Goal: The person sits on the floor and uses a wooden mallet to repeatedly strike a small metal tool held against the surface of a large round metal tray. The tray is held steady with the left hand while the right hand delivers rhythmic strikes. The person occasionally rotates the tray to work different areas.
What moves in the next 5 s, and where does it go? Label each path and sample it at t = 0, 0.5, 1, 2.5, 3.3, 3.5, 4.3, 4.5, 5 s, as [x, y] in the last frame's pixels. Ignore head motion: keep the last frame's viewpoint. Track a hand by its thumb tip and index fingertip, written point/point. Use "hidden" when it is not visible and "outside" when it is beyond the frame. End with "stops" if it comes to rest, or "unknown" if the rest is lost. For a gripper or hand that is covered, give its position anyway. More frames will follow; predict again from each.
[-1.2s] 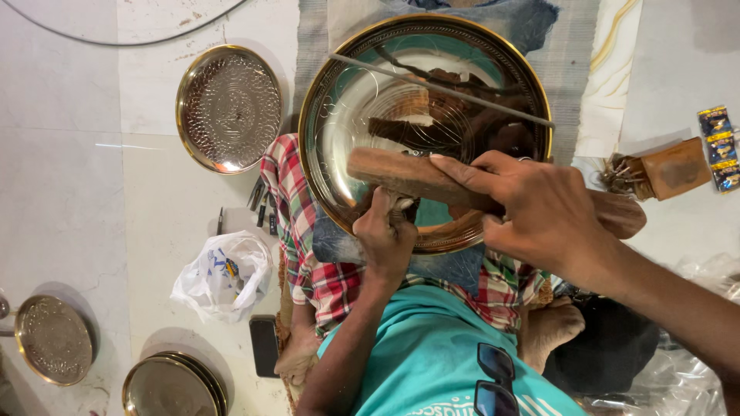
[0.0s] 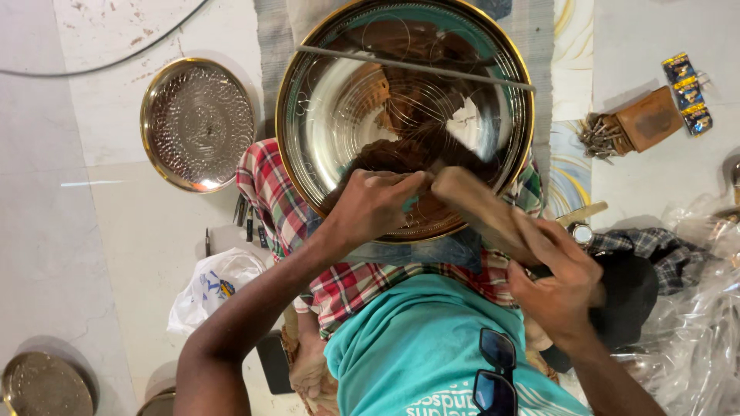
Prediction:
wooden mallet: [509, 229] [517, 234] [504, 165] [528, 223] [524, 274] [516, 265] [588, 139] [569, 178] [543, 208]
small metal punch tool: [425, 177] [426, 181] [399, 193] [421, 186] [446, 215] [447, 187] [311, 161] [284, 126] [344, 168]
left hand: [404, 200]/[426, 176] [402, 186]/[431, 178] [395, 210]/[392, 176] [410, 202]/[428, 181] [428, 208]/[440, 208] [434, 185]/[456, 187] [313, 161]/[302, 150] [278, 124]/[263, 116] [262, 217]/[247, 208]
right hand: [513, 260]/[524, 209] [502, 266]/[532, 220] [529, 199]/[463, 140] [525, 249]/[525, 194] [504, 283]/[522, 258] [506, 281]/[525, 255] [521, 158]/[545, 154] [508, 194]/[530, 191] [505, 249]/[517, 228]

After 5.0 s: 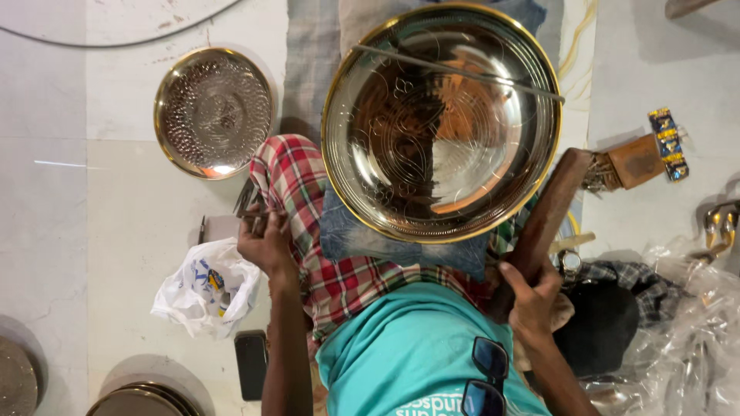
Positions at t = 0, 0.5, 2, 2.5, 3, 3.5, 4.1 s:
wooden mallet: [543, 229] [464, 191] [494, 235] [518, 271] [532, 195] [499, 166] [523, 251]
small metal punch tool: [373, 163] [410, 203] [429, 205] [455, 219] [434, 200] [413, 193] [471, 210]
left hand: [273, 208]/[259, 197] [407, 214]/[409, 187] [416, 210]/[440, 207] [426, 208]/[463, 220] [416, 213]/[435, 195] [416, 191]/[425, 183] [437, 198]/[474, 205]
right hand: [505, 264]/[517, 246] [500, 241]/[500, 183] [512, 277]/[531, 235] [509, 301]/[531, 280] [536, 243]/[554, 192] [503, 231]/[523, 171] [497, 281]/[531, 257]

